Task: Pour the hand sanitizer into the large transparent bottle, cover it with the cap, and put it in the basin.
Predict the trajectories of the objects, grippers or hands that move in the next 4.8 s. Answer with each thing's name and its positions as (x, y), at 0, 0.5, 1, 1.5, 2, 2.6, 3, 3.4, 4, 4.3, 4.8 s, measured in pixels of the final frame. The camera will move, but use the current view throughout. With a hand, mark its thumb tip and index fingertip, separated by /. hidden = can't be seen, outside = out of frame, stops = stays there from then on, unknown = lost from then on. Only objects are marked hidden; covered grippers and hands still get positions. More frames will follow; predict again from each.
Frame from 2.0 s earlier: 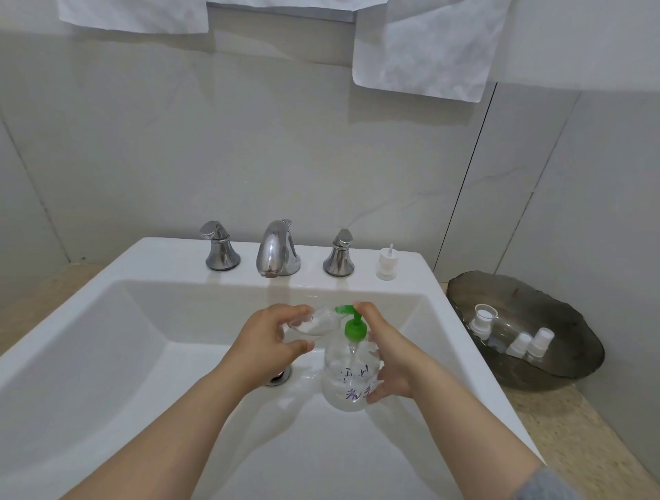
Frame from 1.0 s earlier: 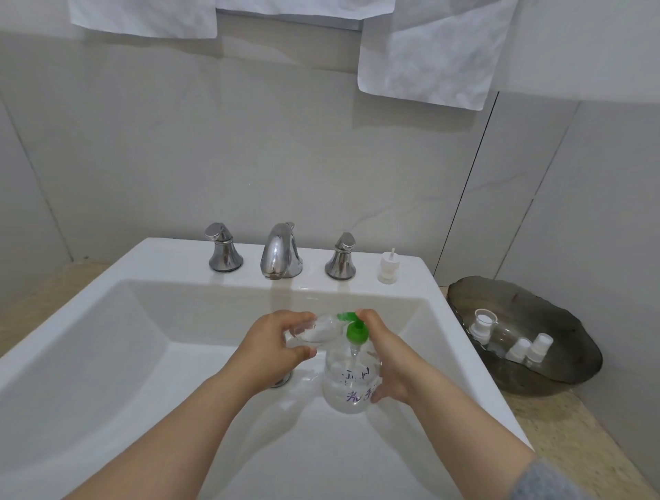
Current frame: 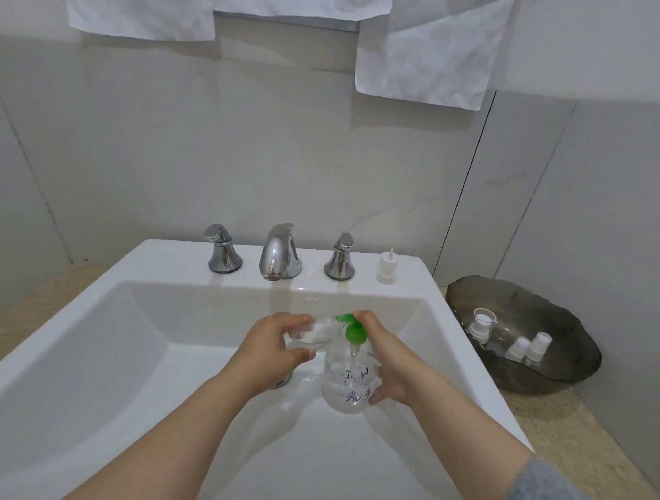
right hand: (355, 313)/(344, 328) (359, 312)/(349, 327) (354, 303)/(355, 325) (355, 310)/(353, 329) (355, 306)/(355, 328) (352, 306)/(352, 328) (356, 311)/(353, 330) (356, 304)/(358, 327) (354, 306)/(357, 328) stops

